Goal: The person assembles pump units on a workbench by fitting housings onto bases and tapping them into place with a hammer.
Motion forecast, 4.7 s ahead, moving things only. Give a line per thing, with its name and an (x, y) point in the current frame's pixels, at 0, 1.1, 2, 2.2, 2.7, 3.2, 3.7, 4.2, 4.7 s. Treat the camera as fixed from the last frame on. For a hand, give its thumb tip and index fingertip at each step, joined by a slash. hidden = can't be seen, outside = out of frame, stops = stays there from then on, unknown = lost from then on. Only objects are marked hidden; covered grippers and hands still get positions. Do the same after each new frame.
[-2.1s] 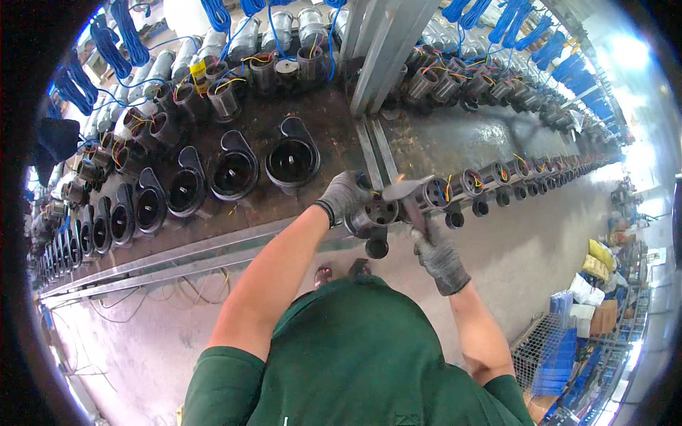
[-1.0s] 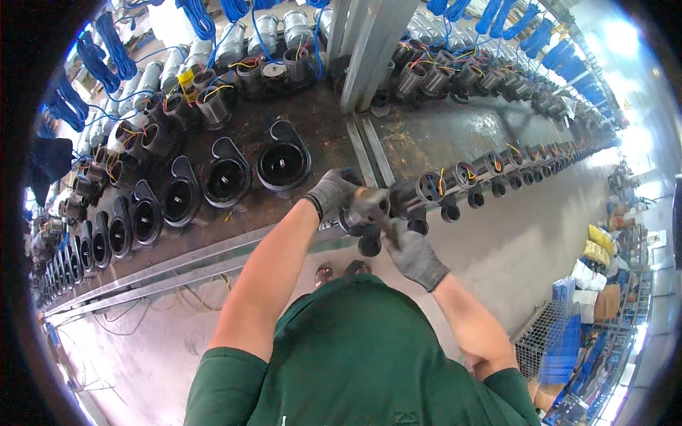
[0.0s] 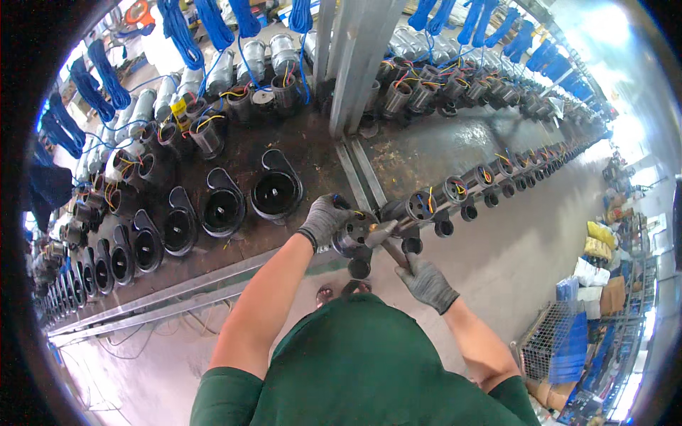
hammer: (388, 241) (412, 256) (414, 251) (442, 270) (506, 350) (484, 333) (447, 392) (451, 361) (467, 315)
steel pump unit with black base: (355, 234) (355, 237) (312, 243) (311, 239) (308, 238) (309, 228) (327, 223) (308, 234) (338, 224)
left hand: (357, 214)/(348, 210) (333, 213)/(329, 208) (373, 247)/(365, 230) (363, 246)/(364, 218) (364, 245)/(359, 222) (337, 276)/(332, 258) (346, 271)/(344, 252) (338, 274)/(338, 266) (362, 268)/(359, 262)
right hand: (398, 269)/(406, 262) (417, 276)/(417, 266) (416, 264)/(414, 263) (453, 281)/(451, 278) (505, 361)/(507, 356) (484, 350)/(484, 353) (444, 401)/(447, 405) (448, 375)/(451, 379) (463, 328)/(467, 330)

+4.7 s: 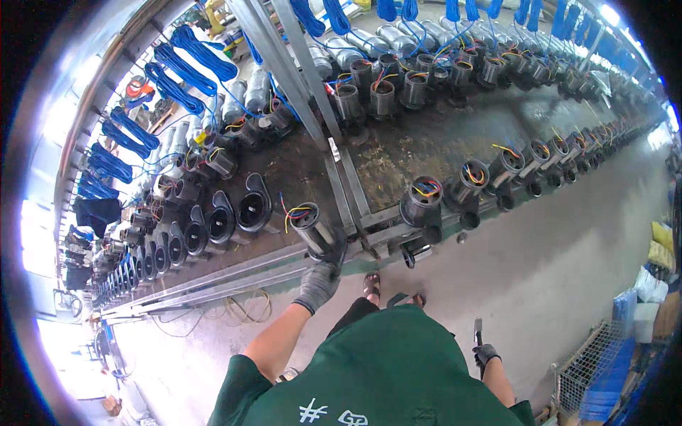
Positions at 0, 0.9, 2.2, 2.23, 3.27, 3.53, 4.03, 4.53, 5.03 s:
hammer: (478, 335) hidden (475, 322) (475, 319) (484, 130) (464, 147) (471, 144) stops
steel pump unit with black base: (318, 233) (305, 207) (291, 200) stops
left hand: (336, 276)/(335, 270) (301, 164)/(301, 169) (380, 273)/(380, 265) (380, 278)/(380, 271) (379, 286)/(375, 281) (372, 294)/(368, 291) (379, 301)/(375, 297) (414, 301)/(408, 290) (393, 256)/(390, 256)
right hand: (472, 349)/(475, 353) (440, 378)/(443, 383) (466, 341)/(468, 344) (468, 338)/(470, 341) (504, 139)/(501, 136) (488, 140)/(485, 136) (529, 149)/(531, 143) (470, 306)/(465, 306) (440, 312)/(436, 311)

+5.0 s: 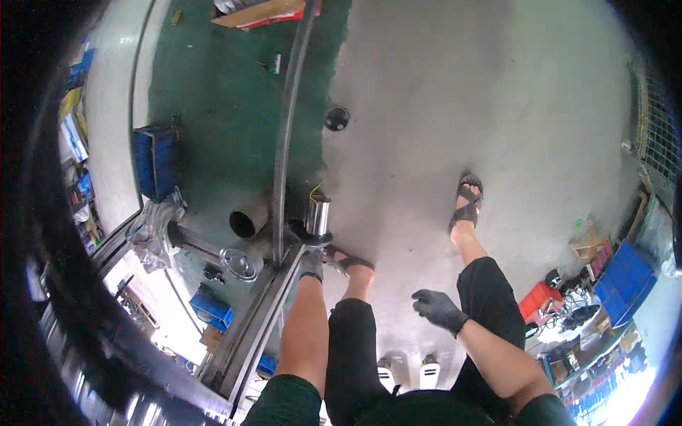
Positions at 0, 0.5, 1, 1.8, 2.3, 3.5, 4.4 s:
steel pump unit with black base: (317, 218) (340, 217) (426, 245) (475, 218) (450, 206) outside outside
round black end cap with holes: (337, 118) (337, 118) (337, 118) (342, 121) (377, 227) (159, 376) (157, 363)
left hand: (313, 244)/(312, 243) (334, 235)/(345, 232) (408, 275)/(421, 263) (361, 151)/(351, 141) (379, 225)/(379, 229) (185, 375)/(185, 369) outside
right hand: (408, 307)/(406, 299) (409, 308)/(404, 303) (434, 278)/(428, 276) (477, 247)/(479, 241) (466, 226)/(465, 222) outside (214, 389)/(217, 391)

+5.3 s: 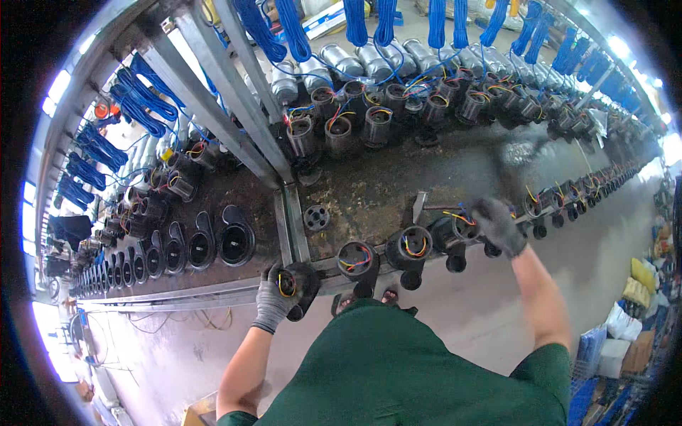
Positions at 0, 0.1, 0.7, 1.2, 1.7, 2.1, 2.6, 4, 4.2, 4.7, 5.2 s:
hammer: (428, 207) (428, 207) (422, 188) (295, 256) (290, 258) (310, 279) (324, 282) (373, 213) (374, 208) hidden hidden
left hand: (298, 292)/(280, 264) (299, 293)/(278, 267) (267, 286)/(269, 280) (285, 275)/(285, 271) (291, 273)/(294, 271) (292, 274)/(289, 269) (292, 272)/(291, 268) (290, 292)/(305, 271) (299, 290)/(291, 261) (276, 277)/(272, 273) (289, 291)/(291, 273)
right hand: (473, 215)/(472, 207) (463, 191)/(464, 183) (445, 195)/(444, 181) (315, 283)/(319, 269) (305, 286)/(316, 271) (326, 303)/(330, 294) (340, 310)/(345, 300) (407, 214)/(404, 200) (401, 203)/(396, 195) (342, 229)/(317, 210) (321, 229)/(307, 204)

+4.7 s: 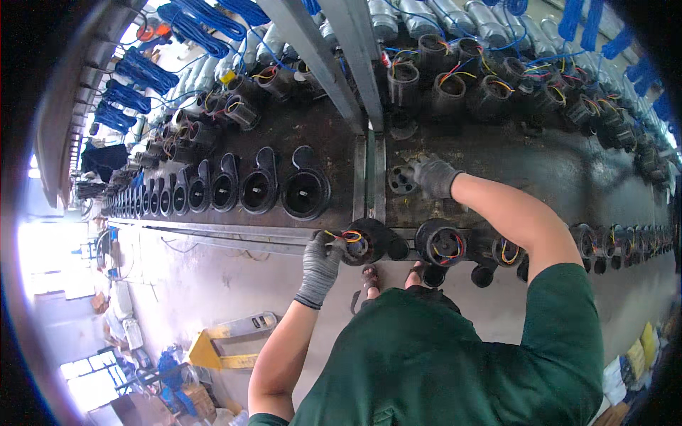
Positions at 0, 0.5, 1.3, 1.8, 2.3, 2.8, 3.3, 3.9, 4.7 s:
steel pump unit with black base: (364, 242) (367, 241) (361, 246) (360, 246) (363, 248) (364, 248) (356, 251) stops
round black end cap with holes: (402, 180) (396, 173) (390, 261) (385, 245) (367, 237) (357, 245) (356, 250) (355, 249) (346, 252)
left hand: (346, 243)/(341, 235) (357, 261)/(366, 243) (363, 216)/(366, 216) (361, 225)/(367, 221) (364, 236)/(371, 230) (366, 236)/(377, 227) (351, 240)/(360, 229) (347, 221)/(351, 211) (352, 238)/(359, 226)
right hand: (425, 200)/(403, 171) (405, 194)/(393, 161) (402, 262)/(398, 245) (393, 250)/(392, 230) (390, 234)/(383, 214) (356, 266)/(383, 228) (355, 270)/(382, 233) (354, 263)/(367, 230) (350, 264)/(364, 224)

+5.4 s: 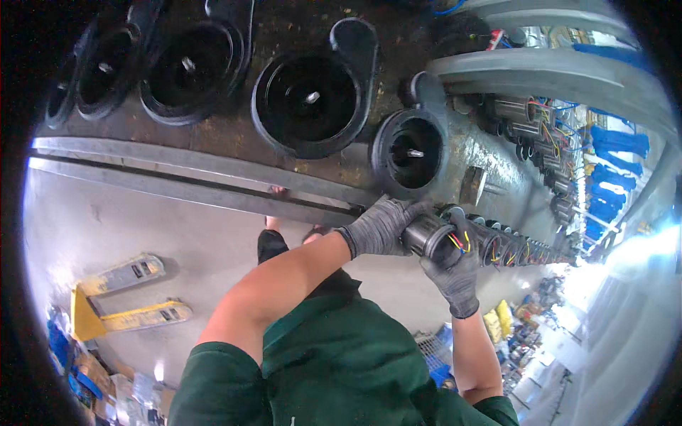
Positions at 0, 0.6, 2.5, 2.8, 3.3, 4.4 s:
hammer: (480, 186) (480, 186) (480, 186) (470, 176) (488, 189) (475, 283)
steel pump unit with black base: (428, 236) (433, 245) (432, 233) (412, 228) (414, 229) (428, 238)
round black end cap with holes: (449, 246) (448, 261) (423, 240) (405, 234) (410, 234) (441, 252)
left hand: (409, 256)/(431, 206) (418, 257)/(428, 219) (430, 230)/(425, 208) (414, 223)/(412, 207) (419, 231)/(420, 211) (438, 253)/(443, 206)
right hand: (420, 261)/(454, 217) (427, 271)/(460, 226) (485, 195)/(487, 182) (483, 177)/(480, 172) (492, 196)/(492, 182) (452, 301)/(448, 291)

